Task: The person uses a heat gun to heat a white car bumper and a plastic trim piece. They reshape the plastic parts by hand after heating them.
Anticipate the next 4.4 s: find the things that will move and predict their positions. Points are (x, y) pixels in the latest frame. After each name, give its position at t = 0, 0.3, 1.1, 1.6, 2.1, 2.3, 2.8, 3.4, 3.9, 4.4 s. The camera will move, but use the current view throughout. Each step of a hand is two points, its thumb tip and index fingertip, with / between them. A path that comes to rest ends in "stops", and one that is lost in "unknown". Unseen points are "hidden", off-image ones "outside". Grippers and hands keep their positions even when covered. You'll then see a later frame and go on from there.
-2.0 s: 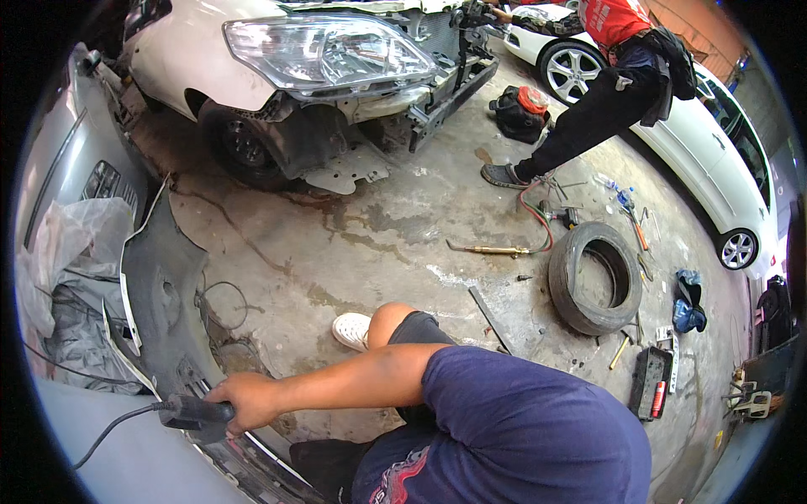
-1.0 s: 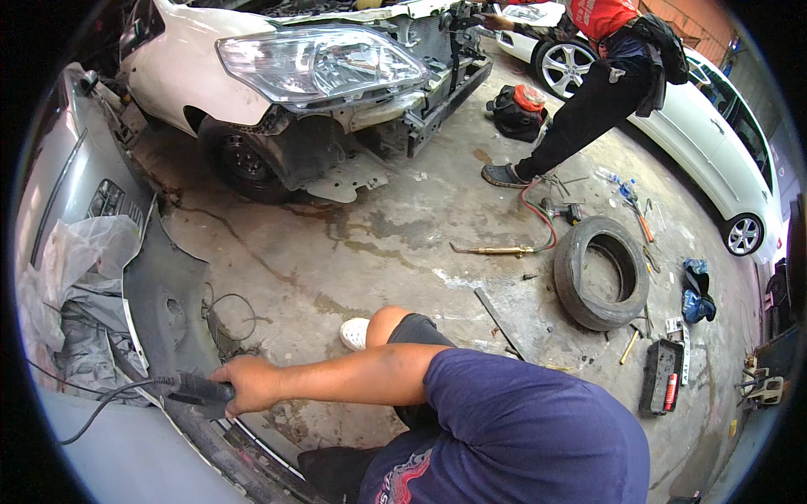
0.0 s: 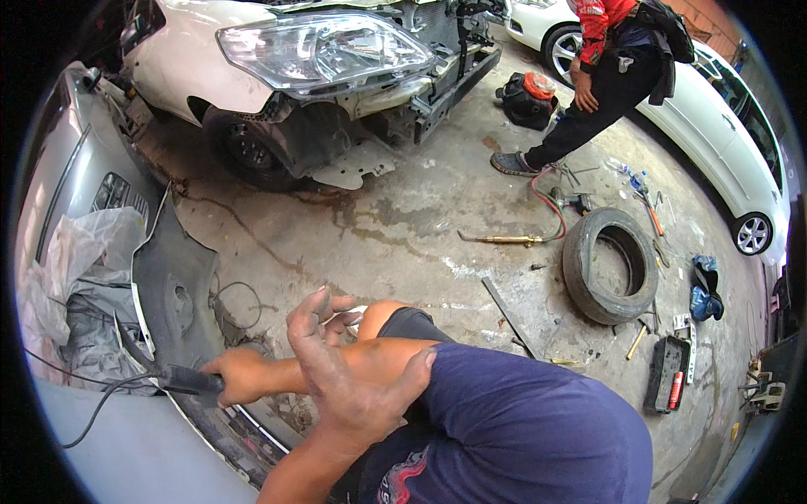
left hand: (423, 357)/(322, 289) (465, 331)/(361, 273) (487, 342)/(438, 256) (457, 286)/(374, 244) (441, 269)/(359, 245) (447, 275)/(370, 244) (465, 282)/(398, 239) (475, 293)/(415, 243) (479, 286)/(420, 239) (469, 277)/(400, 239)

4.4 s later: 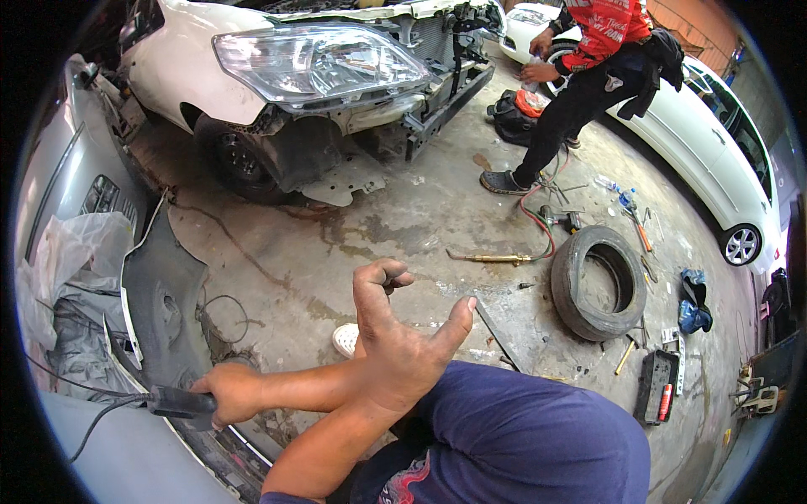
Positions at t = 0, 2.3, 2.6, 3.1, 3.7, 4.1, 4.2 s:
left hand: (465, 305)/(397, 266) (424, 377)/(373, 349) (293, 445)/(263, 436) (233, 489)/(201, 500) (267, 499)/outside (273, 501)/(269, 496) (268, 497)/(268, 493)

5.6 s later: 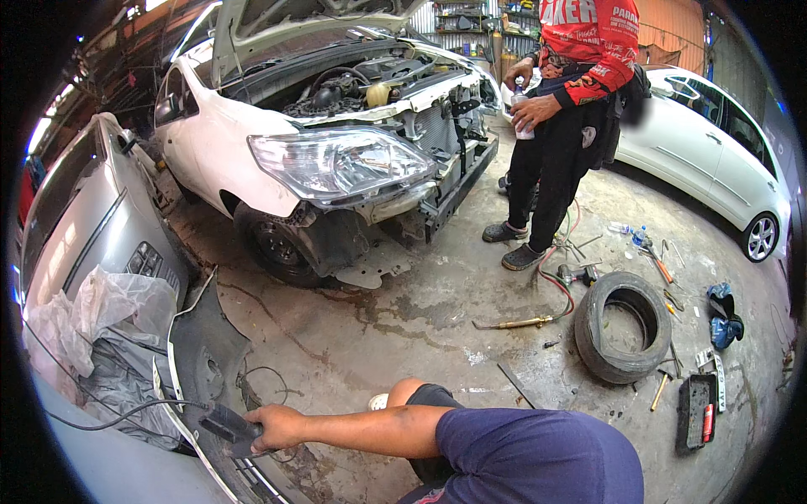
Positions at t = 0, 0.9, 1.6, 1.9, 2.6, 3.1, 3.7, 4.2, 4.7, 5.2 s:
black corded heat gun: (231, 428) (231, 429) (230, 441) (253, 437) (232, 440) (234, 440) (218, 422) (201, 385) (196, 399) (211, 410)
white car bumper with grey inner side: (221, 456) (221, 456) (241, 488) outside outside outside (227, 482) (224, 434) (219, 416) (236, 428)
right hand: (259, 451)/(242, 424) (257, 451)/(241, 424) (257, 459)/(244, 425) (266, 458)/(256, 434) (246, 458)/(237, 433) (250, 459)/(242, 434) (232, 439)/(231, 416) (211, 390)/(206, 373) (210, 405)/(202, 387) (233, 417)/(224, 398)

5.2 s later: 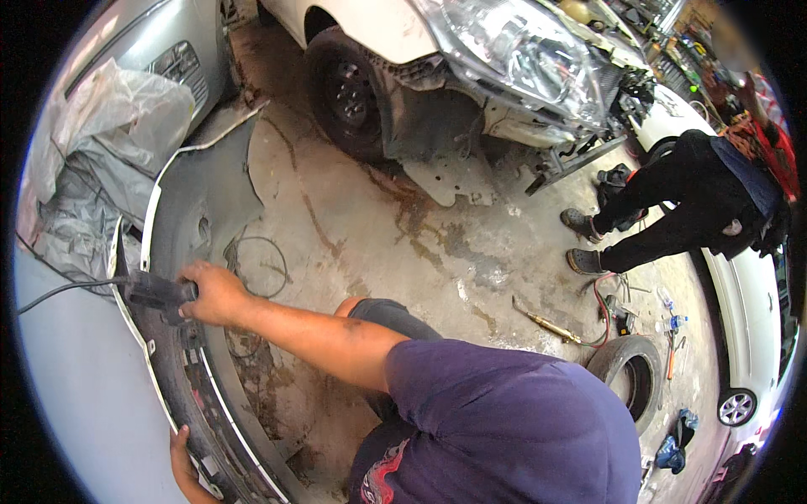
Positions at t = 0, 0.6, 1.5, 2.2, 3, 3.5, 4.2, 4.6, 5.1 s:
black corded heat gun: (160, 294) (149, 311) (141, 314) (158, 311) (161, 300) (173, 353) (178, 348) (173, 324) (173, 291)
white car bumper with grey inner side: (183, 365) (178, 359) (180, 366) (188, 395) (190, 399) (208, 426) (206, 425) (200, 410) (196, 409)
left hand: (183, 429)/(178, 415) (181, 421)/(176, 413) (172, 423)/(178, 420) (167, 424)/(182, 435) (165, 421)/(184, 431) (167, 422)/(183, 429) (166, 419)/(184, 424) (166, 419)/(185, 425) (165, 423)/(182, 431)
right hand: (188, 312)/(184, 279) (180, 328)/(174, 292) (170, 330)/(169, 289) (174, 319)/(178, 289) (175, 312)/(175, 280) (185, 356)/(181, 326) (185, 353)/(180, 323) (177, 326)/(177, 304) (177, 293)/(182, 263)

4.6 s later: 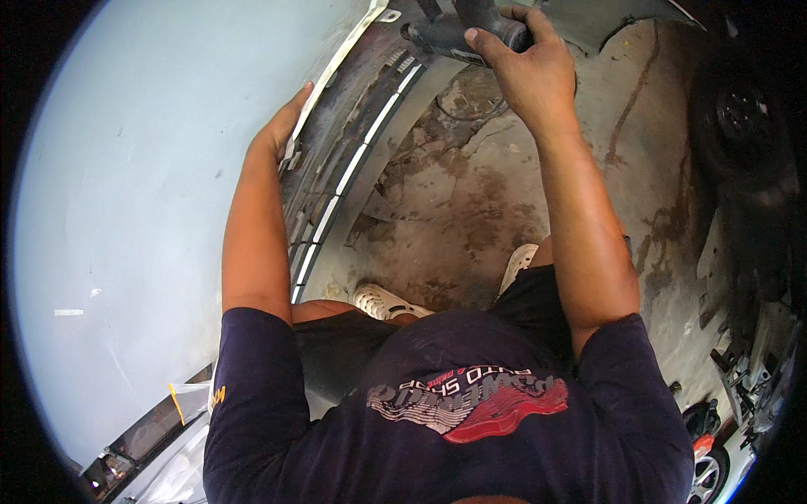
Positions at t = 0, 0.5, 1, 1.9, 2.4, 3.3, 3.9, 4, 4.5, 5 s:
black corded heat gun: (464, 28) (506, 8) (519, 8) (494, 14) outside (430, 3) (427, 3) (426, 3) (429, 5) (415, 5)
white car bumper with grey inner side: (356, 107) (353, 103) (355, 98) (356, 102) (382, 81) (359, 85) (355, 85) (353, 85) (355, 84) (339, 96)
left hand: (311, 83)/(320, 103) (306, 86)/(311, 104) (310, 83)/(316, 101) (314, 83)/(315, 99) (325, 80)/(346, 90) (302, 84)/(325, 97) (299, 84)/(325, 96) (301, 84)/(327, 97) (300, 84)/(323, 95) (290, 87)/(313, 98)
right hand: (471, 35)/(493, 21) (513, 15)/(547, 5) (524, 13)/(555, 6) (503, 17)/(533, 7) (487, 35)/(524, 22) (451, 45)/(481, 24) (445, 43)/(477, 21) (445, 43)/(477, 21) (447, 45)/(476, 22) (426, 38)/(459, 18)

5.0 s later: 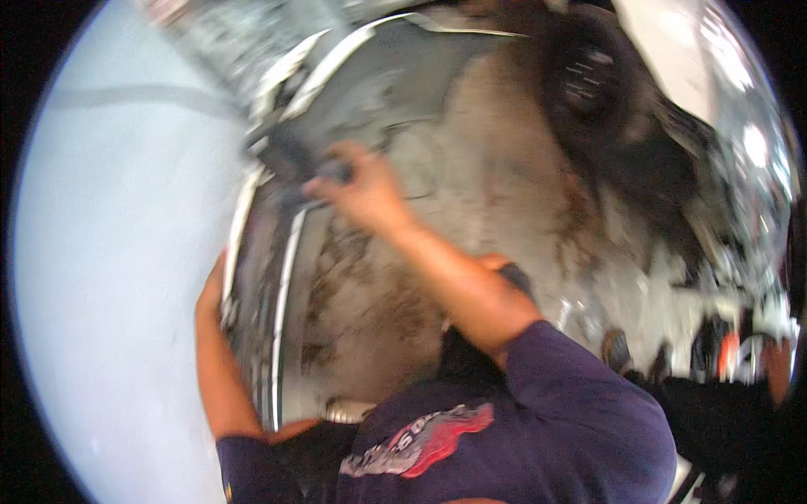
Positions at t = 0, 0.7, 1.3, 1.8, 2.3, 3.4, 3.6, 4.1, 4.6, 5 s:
black corded heat gun: (296, 161) (345, 145) (353, 132) (355, 134) (353, 135) (349, 139) (348, 148) (322, 180) (306, 199) (296, 214)
white car bumper with grey inner side: (265, 246) (284, 246) (278, 244) (279, 245) (279, 245) (280, 244) (283, 241) (282, 248) (278, 262) (277, 268)
left hand: (224, 246)/(245, 250) (247, 238)/(255, 249) stops
right hand: (310, 188)/(332, 159) (355, 163)/(378, 138) (363, 150)/(387, 125) (363, 150)/(389, 126) (361, 151)/(387, 127) (357, 153)/(383, 128) (356, 158)/(380, 135) (333, 187)/(352, 161) (317, 208)/(335, 181) (308, 222)/(322, 197)

